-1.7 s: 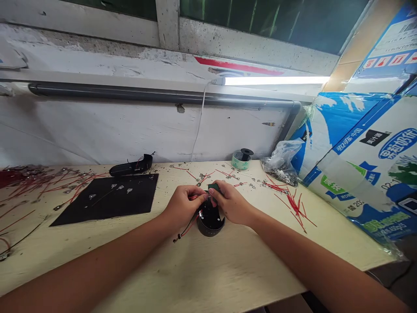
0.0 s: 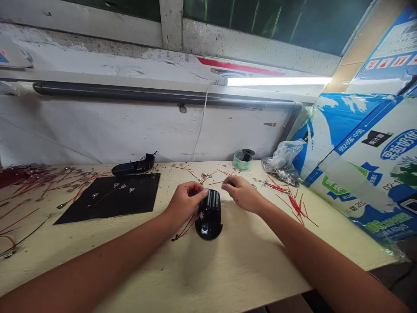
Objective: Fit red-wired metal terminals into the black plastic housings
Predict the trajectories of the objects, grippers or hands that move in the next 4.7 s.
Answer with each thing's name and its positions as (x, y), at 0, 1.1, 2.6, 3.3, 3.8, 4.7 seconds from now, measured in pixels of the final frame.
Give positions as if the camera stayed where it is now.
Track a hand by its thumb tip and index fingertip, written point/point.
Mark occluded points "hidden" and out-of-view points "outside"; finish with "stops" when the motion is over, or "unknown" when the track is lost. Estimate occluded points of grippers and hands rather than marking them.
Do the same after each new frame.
black plastic housing: (209, 215) (212, 204) stops
red and black wire lead with terminals: (187, 225) (192, 223) (193, 223) (194, 226) stops

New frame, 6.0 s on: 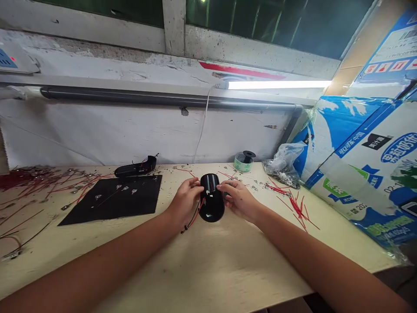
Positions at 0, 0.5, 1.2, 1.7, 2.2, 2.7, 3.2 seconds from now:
small green hand tool: hidden (224, 190) (221, 193) (219, 196) (218, 200) stops
right hand: (216, 186)/(223, 193) (219, 180)/(223, 185) (214, 185)/(215, 182) (212, 188)/(213, 189) (210, 189)/(215, 193) (208, 191)/(216, 193) (207, 191)/(215, 193)

